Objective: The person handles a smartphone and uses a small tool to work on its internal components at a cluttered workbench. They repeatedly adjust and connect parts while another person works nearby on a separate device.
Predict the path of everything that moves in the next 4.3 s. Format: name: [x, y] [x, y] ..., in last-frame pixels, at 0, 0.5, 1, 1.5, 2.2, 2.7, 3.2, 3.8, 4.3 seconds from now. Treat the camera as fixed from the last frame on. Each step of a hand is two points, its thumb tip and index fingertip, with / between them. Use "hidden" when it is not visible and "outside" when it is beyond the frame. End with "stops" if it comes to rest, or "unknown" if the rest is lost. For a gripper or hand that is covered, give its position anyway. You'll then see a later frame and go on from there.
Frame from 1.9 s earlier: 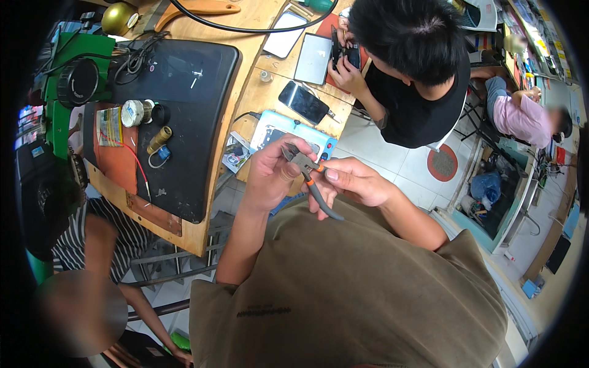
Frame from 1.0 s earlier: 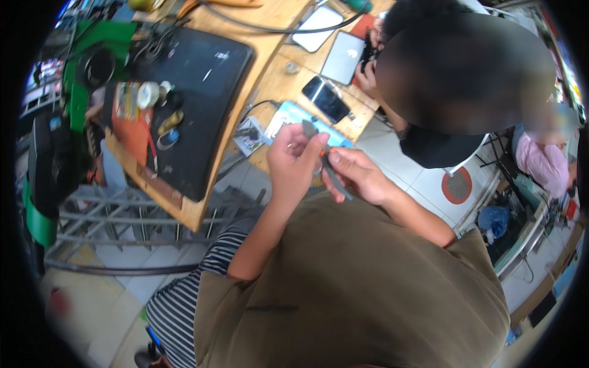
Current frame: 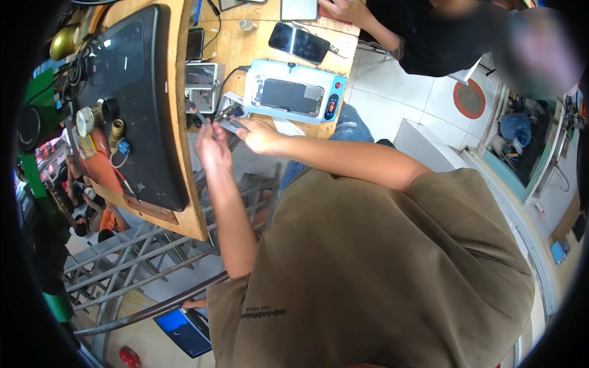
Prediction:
grey-handled cutters with dark jaws: [230, 125] [218, 114] [210, 107] stops
grey-handled cutters with silver jaws: [202, 118] [221, 144] [318, 122] [318, 114] [314, 112] [313, 112] [307, 118] [307, 120] [313, 98]
left hand: [208, 126]/[211, 121] [230, 160]/[222, 153] [268, 94]/[264, 90] [314, 108]/[317, 109] [293, 86]/[293, 82] [290, 87]/[294, 82] [293, 86]/[294, 81] stops
right hand: [238, 130]/[238, 124] [213, 104]/[222, 119] [316, 118]/[307, 125] [313, 128]/[311, 123] [306, 105]/[308, 116] [309, 93]/[306, 114] [299, 103]/[298, 117] [302, 102]/[297, 118] [309, 82]/[306, 98]

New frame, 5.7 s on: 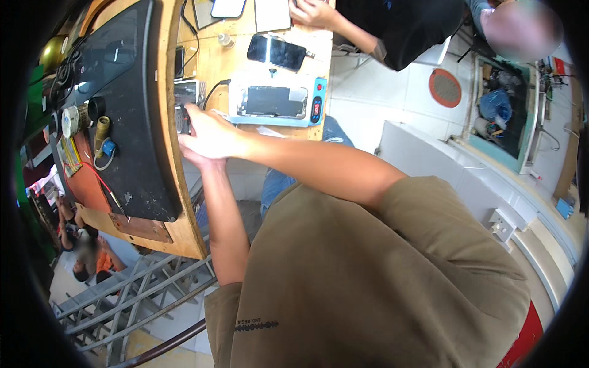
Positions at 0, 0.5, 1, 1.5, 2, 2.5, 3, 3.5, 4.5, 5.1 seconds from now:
grey-handled cutters with silver jaws: [184, 120] [198, 117] stops
small clear dropper bottle: [225, 40] [225, 40] [225, 40] [225, 40] [225, 40] [227, 34] [327, 56] [312, 59] [308, 72] [220, 35]
left hand: [175, 132]/[190, 111] [255, 156]/[248, 151] [302, 111]/[295, 104] [303, 105]/[297, 103] [300, 107]/[295, 105] [304, 107]/[300, 106] [302, 107]/[296, 105] [313, 164]/[310, 166] [308, 177]/[308, 178] [308, 190]/[309, 190]
right hand: [183, 138]/[190, 115] [282, 91]/[285, 84] [282, 85]/[283, 81] [289, 88]/[287, 83] [248, 50]/[243, 39] [226, 40]/[220, 26] [331, 67]/[316, 54] [316, 67]/[299, 62] [312, 81]/[294, 75] [218, 41]/[207, 28]

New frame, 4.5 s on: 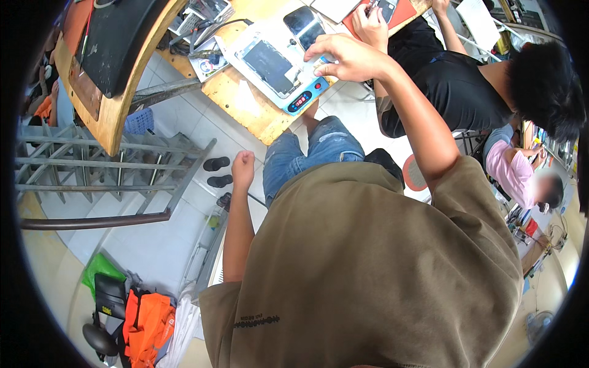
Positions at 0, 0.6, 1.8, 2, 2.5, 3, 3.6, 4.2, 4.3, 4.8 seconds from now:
small clear dropper bottle: [320, 63] outside outside stops
left hand: [251, 151]/[251, 152] [244, 162]/[244, 163] [294, 94]/[292, 81] [296, 92]/[292, 85] [294, 87]/[290, 84] stops
right hand: [317, 73]/[308, 57] outside [302, 74]/[306, 70] [304, 76]/[308, 75] [304, 79]/[307, 74] [301, 69]/[303, 65] [302, 77]/[308, 73] [304, 92]/[309, 88] [304, 93]/[310, 89] [303, 100]/[309, 97]

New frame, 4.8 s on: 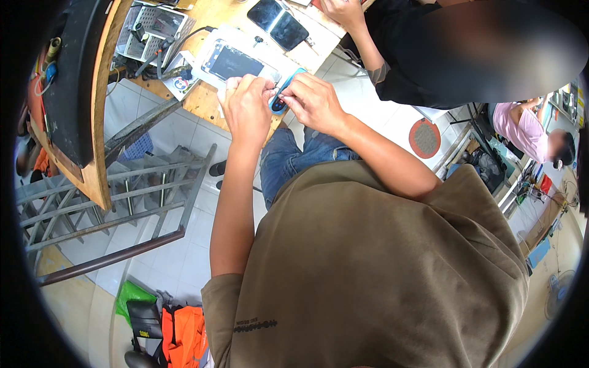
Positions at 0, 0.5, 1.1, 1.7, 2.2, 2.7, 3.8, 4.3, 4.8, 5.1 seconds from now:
thin black phone bezel frame: hidden hidden [267, 110] [243, 93] [231, 86] [237, 82] [244, 67] [239, 69] stops
left hand: [270, 89]/[270, 87] [269, 103]/[264, 91] [265, 107]/[261, 100] [242, 109]/[237, 109] [222, 111]/[218, 110] [225, 106]/[213, 101] [243, 82]/[232, 74] [227, 77]/[212, 67] [222, 78]/[212, 65] [221, 78]/[212, 64]
right hand: [286, 100]/[292, 97] [287, 103]/[291, 99] [278, 117]/[279, 110] [263, 58]/[267, 50] [260, 55]/[264, 48] [254, 50]/[255, 41] [243, 42]/[248, 36] [245, 47]/[241, 40] stops

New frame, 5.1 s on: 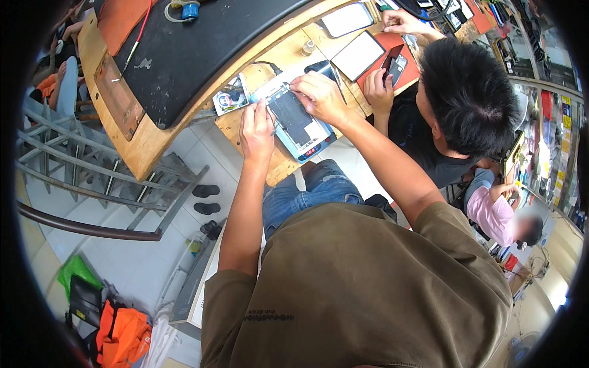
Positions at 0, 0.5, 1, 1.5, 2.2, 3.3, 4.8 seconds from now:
thin black phone bezel frame: [284, 110] [281, 108] [277, 106] [239, 98] [359, 178] [481, 185] hidden
left hand: [264, 113]/[264, 98] [264, 111]/[264, 98] [263, 109]/[260, 99] [232, 113]/[230, 109] [314, 188]/[330, 176] [462, 176]/[456, 179] [423, 199]/[422, 205]
right hand: [298, 94]/[295, 90] [297, 96]/[294, 90] [287, 86]/[285, 82] [259, 90]/[258, 86] [368, 215]/[370, 198] [477, 198]/[475, 193] [419, 128]/[418, 122]

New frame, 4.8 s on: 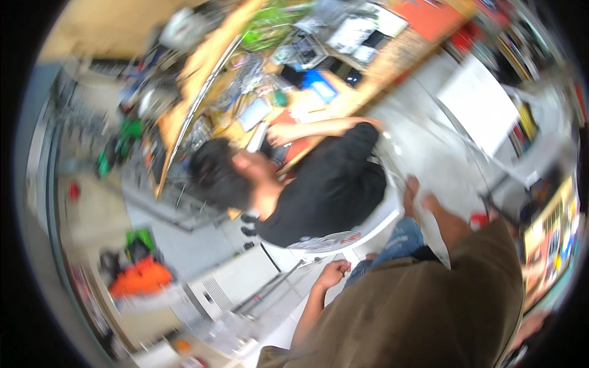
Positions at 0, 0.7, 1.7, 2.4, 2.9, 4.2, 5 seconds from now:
phone display panel: [216, 185] [216, 185] [216, 185] [216, 179] [213, 179] [138, 220] [131, 181]
left hand: [347, 265]/[348, 271] [323, 289]/[327, 289] [268, 271]/[269, 272] [239, 186]/[241, 190] [235, 181]/[238, 183] [152, 206]/[155, 204] [147, 166]/[150, 163]
right hand: [409, 188]/[414, 179] [330, 254]/[335, 244] [262, 192]/[266, 188] [234, 192]/[236, 176] [233, 187]/[240, 170] [153, 213]/[155, 209] [150, 174]/[151, 171]

